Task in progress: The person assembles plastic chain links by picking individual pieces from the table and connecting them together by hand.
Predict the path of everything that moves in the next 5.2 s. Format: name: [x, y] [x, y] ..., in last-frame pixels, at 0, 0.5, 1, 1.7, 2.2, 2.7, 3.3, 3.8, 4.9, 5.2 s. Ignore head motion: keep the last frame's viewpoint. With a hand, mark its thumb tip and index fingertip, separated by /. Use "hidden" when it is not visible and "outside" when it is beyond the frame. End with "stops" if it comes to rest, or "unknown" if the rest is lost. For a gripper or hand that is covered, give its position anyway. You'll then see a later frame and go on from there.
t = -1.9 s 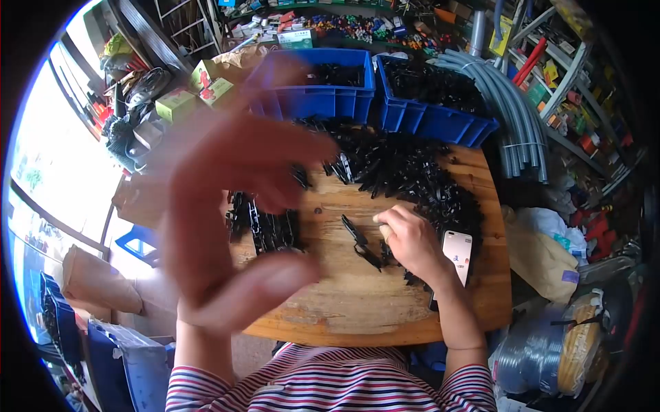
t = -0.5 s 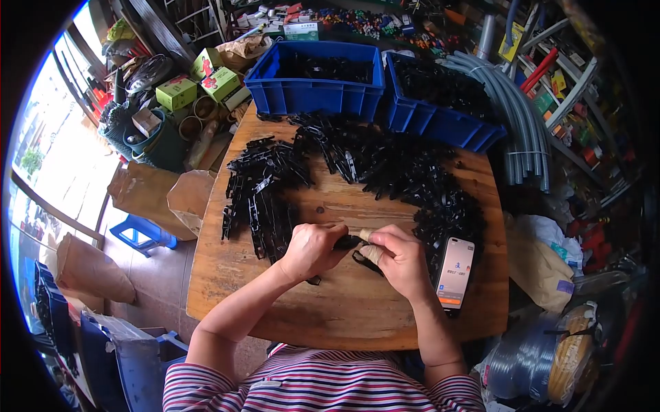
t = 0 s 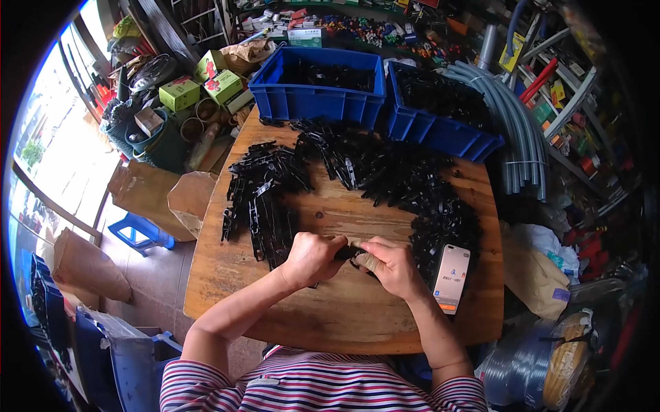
black plastic chain link: [348, 252] [346, 266] hidden hidden hidden hidden hidden hidden hidden hidden
black plastic chain link: [361, 267] [361, 267] [361, 267] [361, 267] [361, 267] [373, 271] [361, 256] [350, 243] [340, 253] [345, 261]
small black plastic connector: hidden hidden hidden hidden hidden hidden [391, 247] [378, 240] hidden hidden
left hand: [349, 256]/[337, 249] [349, 275]/[337, 264] [300, 15]/[291, 2] [248, 304]/[254, 258] [192, 293]/[191, 247] [374, 279]/[366, 259] [364, 273]/[358, 261] [350, 244]/[360, 229] [342, 256]/[327, 251] [343, 264]/[332, 259]
right hand: [359, 258]/[359, 244] [364, 274]/[359, 262] [469, 222]/[472, 204] [559, 250]/[562, 231] [564, 244]/[568, 221] [392, 271]/[383, 261] [392, 251]/[394, 244] [381, 244]/[381, 233] [349, 261]/[351, 249] [350, 269]/[351, 257]

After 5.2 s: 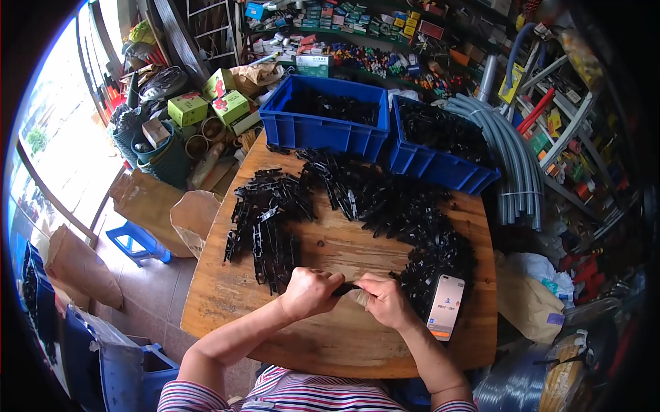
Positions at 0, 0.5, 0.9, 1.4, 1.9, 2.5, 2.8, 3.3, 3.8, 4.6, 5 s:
black plastic chain link: [344, 288] [342, 292] [312, 218] hidden hidden hidden hidden hidden hidden hidden hidden
black plastic chain link: hidden hidden hidden hidden [346, 276] [339, 294] [340, 298] [339, 307] [328, 106] hidden hidden
black plastic chain link: hidden hidden hidden hidden hidden hidden hidden hidden hidden [343, 271] [341, 290]
small black plastic connector: hidden hidden hidden hidden [368, 270] [358, 291] hidden hidden hidden hidden hidden
small black plastic connector: hidden hidden hidden hidden hidden hidden hidden hidden hidden [365, 269] [357, 283]
left hand: [342, 292]/[332, 286] [341, 299]/[331, 291] [323, 228]/[321, 215] [339, 183]/[328, 176] [341, 271]/[350, 267] [348, 296]/[336, 290] [344, 299]/[334, 293] [337, 309]/[329, 304] [338, 129]/[324, 108] [340, 285]/[354, 264] [357, 296]/[339, 291]
right hand: [349, 296]/[351, 285] [357, 297]/[351, 287] [398, 270]/[396, 263] [390, 275]/[387, 268] [374, 277]/[373, 268] [362, 295]/[364, 288] [354, 305]/[356, 294] [354, 316]/[354, 308] [383, 301]/[374, 292] [367, 274]/[372, 264] [357, 290]/[365, 281]

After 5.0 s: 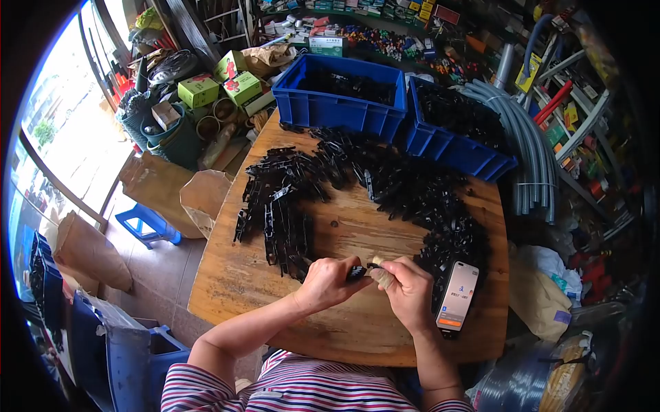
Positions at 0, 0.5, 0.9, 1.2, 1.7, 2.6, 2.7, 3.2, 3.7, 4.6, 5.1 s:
black plastic chain link: [355, 273] [358, 285] [356, 289] [354, 285] [353, 292] hidden hidden hidden hidden hidden hidden
black plastic chain link: hidden hidden hidden hidden hidden [358, 213] [362, 250] [352, 274] [355, 277] [356, 281] [359, 289]
small black plastic connector: hidden hidden hidden hidden hidden [396, 269] [390, 270] [370, 275] [371, 277] [372, 281] hidden
left hand: [371, 280]/[352, 274] [365, 289]/[351, 277] [360, 292]/[352, 283] [357, 292]/[351, 278] [358, 300]/[349, 290] [352, 224]/[354, 211] [359, 258]/[358, 243] [359, 277]/[340, 275] [359, 280]/[343, 278] [357, 283]/[342, 281] [354, 291]/[345, 288]
right hand: [372, 274]/[380, 264] [369, 292]/[376, 279] [365, 294]/[368, 281] [361, 293]/[366, 276] [367, 298]/[367, 293] [397, 277]/[401, 270] [391, 278]/[396, 268] [371, 281]/[377, 273] [374, 284]/[380, 277] [373, 287]/[380, 282] [372, 295]/[371, 286]

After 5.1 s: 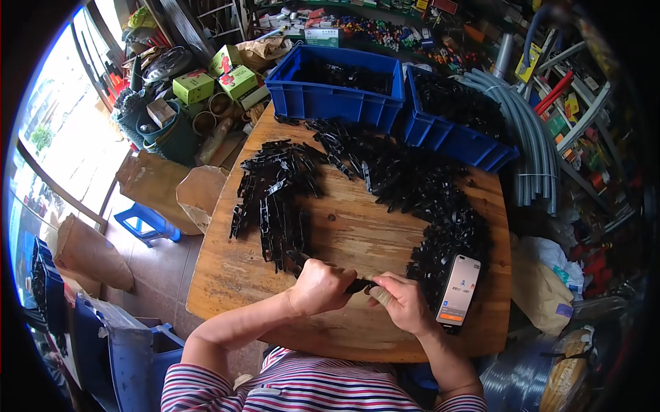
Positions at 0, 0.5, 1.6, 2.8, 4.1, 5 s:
black plastic chain link: hidden hidden [356, 234] [356, 282] hidden hidden
left hand: [353, 287]/[343, 284] [358, 298]/[341, 289] [349, 249]/[361, 232] [355, 290]/[345, 280] [322, 182]/[327, 166] [362, 276]/[344, 272]
right hand: [371, 291]/[370, 282] [370, 293]/[368, 284] [394, 264]/[398, 252] [361, 293]/[364, 273] [406, 275]/[403, 264] [368, 279]/[375, 267]

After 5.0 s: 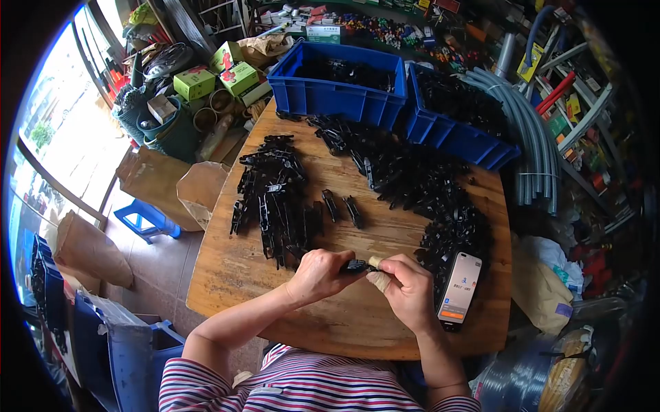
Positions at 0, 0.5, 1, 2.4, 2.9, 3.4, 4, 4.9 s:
black plastic chain link: [355, 267] [353, 280] [354, 284] hidden hidden hidden hidden hidden
black plastic chain link: [353, 211] [353, 211] [353, 211] [347, 261] [355, 271] [356, 276] hidden hidden
black plastic chain link: [330, 205] [330, 205] [330, 205] [330, 205] [330, 205] [330, 205] [330, 205] [355, 271]
left hand: [364, 272]/[346, 268] [356, 284]/[341, 275] [360, 291]/[347, 280] [357, 264]/[340, 260] [352, 272]/[340, 269] [361, 283]/[350, 271] [356, 153]/[334, 143] [364, 276]/[342, 271]
right hand: [370, 276]/[378, 264] [368, 290]/[369, 278] [370, 293]/[368, 274] [374, 267]/[376, 255] [368, 278]/[368, 267] [374, 284]/[371, 272] [425, 251]/[425, 251] [377, 279]/[382, 270]

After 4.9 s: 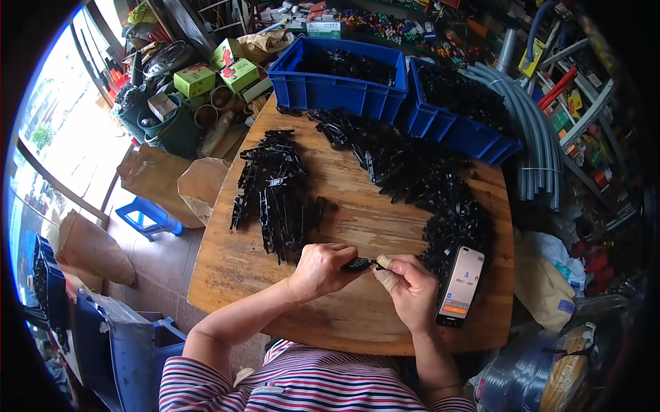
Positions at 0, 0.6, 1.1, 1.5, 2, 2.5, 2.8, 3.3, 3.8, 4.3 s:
black plastic chain link: [356, 265] [361, 281] [360, 239] hidden hidden hidden hidden hidden hidden hidden
black plastic chain link: hidden hidden hidden hidden [332, 182] [342, 214] [349, 236] [357, 249] [358, 252] [363, 260]
small black plastic connector: hidden hidden hidden hidden hidden [398, 244] [387, 243] [381, 246] [377, 251] [377, 252]
left hand: [365, 269]/[343, 265] [360, 285]/[346, 277] [364, 239]/[357, 230] [320, 120]/[329, 103] [337, 208]/[345, 199] [362, 222]/[365, 218] [358, 248]/[368, 222] [368, 263]/[371, 250] [369, 267]/[363, 253] [367, 266]/[357, 256]
right hand: [378, 273]/[383, 263] [373, 288]/[373, 271] [403, 263]/[400, 253] [420, 260]/[423, 256] [403, 261]/[404, 247] [399, 254]/[402, 243] [388, 252]/[392, 241] [383, 254]/[387, 244] [379, 258]/[384, 247] [380, 260]/[376, 249]

